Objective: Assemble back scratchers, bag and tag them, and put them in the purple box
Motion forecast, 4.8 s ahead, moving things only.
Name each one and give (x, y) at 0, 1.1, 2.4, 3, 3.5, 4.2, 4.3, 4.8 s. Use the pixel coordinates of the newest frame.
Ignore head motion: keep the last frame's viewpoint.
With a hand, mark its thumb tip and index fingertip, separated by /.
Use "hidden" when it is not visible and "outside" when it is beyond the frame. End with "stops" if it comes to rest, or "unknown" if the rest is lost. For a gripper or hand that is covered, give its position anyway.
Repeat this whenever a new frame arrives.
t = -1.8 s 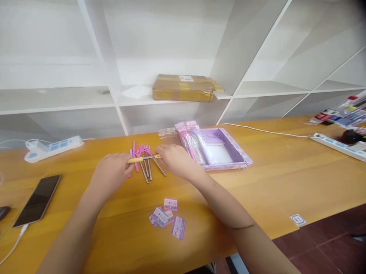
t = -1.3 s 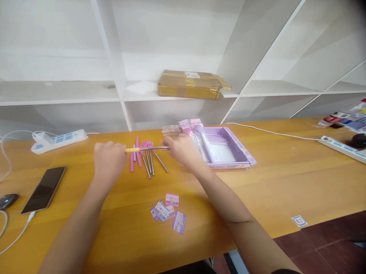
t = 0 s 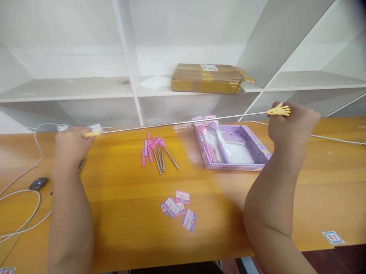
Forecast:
yellow telescopic back scratcher: (183, 123) (163, 145) (167, 127) (173, 125) (174, 124) (161, 140) (160, 143) (168, 159)
clear plastic bag: (188, 143) (188, 143) (188, 143) (188, 143) (188, 143) (188, 143) (188, 143) (184, 133)
left hand: (91, 134)/(85, 142) (141, 150)/(139, 158) (77, 135)/(76, 142) (84, 135)/(79, 143) (94, 135)/(89, 142) (151, 150)/(149, 159) (151, 151)/(150, 159) (160, 160)/(155, 164)

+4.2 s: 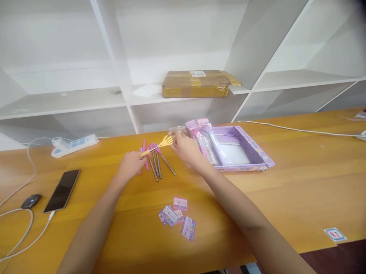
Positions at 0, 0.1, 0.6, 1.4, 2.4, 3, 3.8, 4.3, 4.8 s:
yellow telescopic back scratcher: (155, 148) (155, 151) (164, 166) (151, 153) (163, 144) (162, 145) (159, 150) (157, 154) (135, 149)
clear plastic bag: (176, 132) (176, 132) (179, 139) (157, 143) (146, 147) (110, 143) (113, 146) (127, 147) (94, 139)
left hand: (146, 158)/(145, 168) (147, 159)/(146, 168) (156, 168)/(151, 172) (155, 163)/(159, 168) (153, 158)/(157, 157) (111, 138)/(109, 135) (112, 143)/(110, 140) (139, 153)/(134, 147) (104, 141)/(98, 138)
right hand: (173, 144)/(174, 135) (175, 147)/(178, 141) (181, 150)/(184, 142) (164, 144)/(165, 147) (161, 144)/(161, 151) (166, 146)/(166, 150) (164, 153)/(163, 154) (157, 160)/(155, 137) (167, 161)/(172, 168)

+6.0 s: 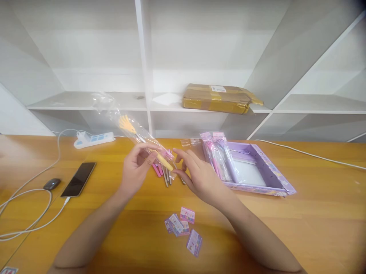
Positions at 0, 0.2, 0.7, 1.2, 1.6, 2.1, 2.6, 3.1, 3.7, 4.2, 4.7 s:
yellow telescopic back scratcher: (146, 143) (145, 143) (141, 143) (141, 143) (151, 148) (151, 145) (160, 183) (174, 226) (170, 222) (167, 226) (162, 231)
clear plastic bag: (134, 132) (139, 136) (136, 138) (136, 139) (147, 142) (148, 142) (157, 176) (173, 222) (170, 227) (168, 228) (163, 234)
pink and purple label card: (194, 243) (194, 243) (194, 243) (194, 243) (194, 243) (194, 243) (194, 243) (194, 243) (196, 241) (200, 243) (204, 250)
left hand: (157, 154)/(156, 150) (163, 159)/(164, 156) (166, 160)/(167, 159) (162, 157)/(164, 156) (173, 169)/(177, 169) (177, 174)/(178, 165) (178, 218)/(186, 195) (177, 271)/(193, 246) (172, 181)/(169, 177) (165, 177)/(163, 180) (162, 175)/(156, 178)
right hand: (175, 169)/(172, 153) (174, 169)/(171, 153) (175, 169)/(172, 152) (187, 168)/(179, 168) (179, 171)/(173, 168) (176, 170)/(181, 164) (176, 209)/(182, 222) (180, 264)/outside (193, 245)/(197, 238) (200, 249)/(199, 232) (205, 254)/(206, 247)

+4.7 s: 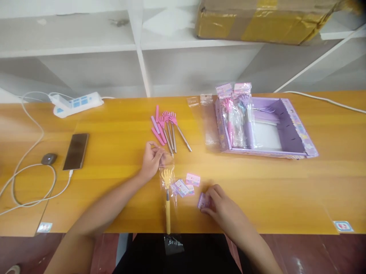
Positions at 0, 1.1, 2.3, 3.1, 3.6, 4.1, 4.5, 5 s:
yellow telescopic back scratcher: (168, 200) (171, 200) (175, 190) (177, 192) (177, 192) (177, 192) (178, 192) (175, 193)
clear plastic bag: (169, 202) (172, 205) (177, 196) (178, 198) (179, 197) (179, 197) (180, 197) (177, 197)
pink and purple label card: (204, 201) (179, 144) (176, 142) (174, 145) (173, 150) (173, 154) (175, 154) (171, 152)
left hand: (163, 147)/(156, 148) (167, 152)/(171, 151) (160, 149)/(170, 145) (159, 150)/(170, 144) (159, 150)/(171, 143) (159, 150)/(171, 143) (173, 157)/(173, 144) (172, 156)/(172, 148)
right hand: (206, 206)/(207, 202) (182, 147)/(179, 141) (180, 145)/(177, 139) (180, 146)/(176, 141) (179, 148)/(173, 146) (178, 151)/(173, 151) (180, 149)/(175, 147) (176, 158)/(174, 158)

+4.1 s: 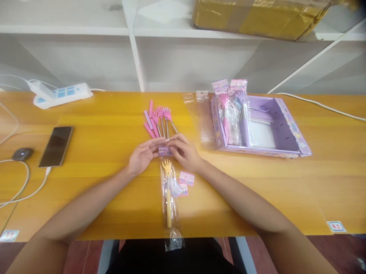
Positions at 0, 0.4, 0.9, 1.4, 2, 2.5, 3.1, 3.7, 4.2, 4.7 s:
yellow telescopic back scratcher: (169, 193) (170, 192) (167, 193) (167, 189) (195, 160) (228, 126) (256, 98) stops
clear plastic bag: (170, 198) (172, 198) (168, 198) (168, 189) (190, 158) (215, 135) (239, 112) stops
pink and purple label card: (165, 151) (167, 151) (164, 148) (160, 144) (187, 105) (213, 93) (236, 81) stops
left hand: (150, 146)/(164, 139) (165, 154)/(166, 141) (164, 153)/(165, 144) (158, 145)/(157, 139) (145, 140)/(150, 136) (141, 139)/(146, 137) (73, 140)/(49, 134) (73, 137)/(51, 132) (70, 142)/(54, 133) (70, 137)/(52, 132)
right hand: (171, 148)/(166, 148) (174, 145)/(168, 143) (168, 155)/(167, 155) (174, 150)/(174, 143) (191, 170)/(195, 173) unknown

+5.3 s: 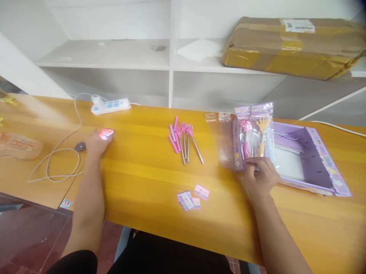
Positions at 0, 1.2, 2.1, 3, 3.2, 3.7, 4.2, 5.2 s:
pink claw with metal shaft: (196, 145) (196, 144) (222, 125) (301, 147) (306, 149) (312, 158) (321, 164) (241, 153)
pink handle grip: (173, 145) (173, 145) (163, 143) (194, 155) (193, 158) (192, 164) (193, 164) (184, 157)
left hand: (113, 136)/(102, 132) (173, 134)/(169, 128) (166, 138)/(162, 143) (202, 157)/(202, 155) (202, 160)/(201, 157) (204, 168)/(200, 167) (206, 171)/(200, 170) (197, 159)/(194, 157)
right hand: (252, 164)/(243, 163) (203, 154)/(204, 155) (213, 131)/(214, 137) (268, 141)/(253, 147) (270, 143)/(252, 149) (276, 153)/(248, 162) (281, 158)/(253, 165) (257, 146)/(231, 147)

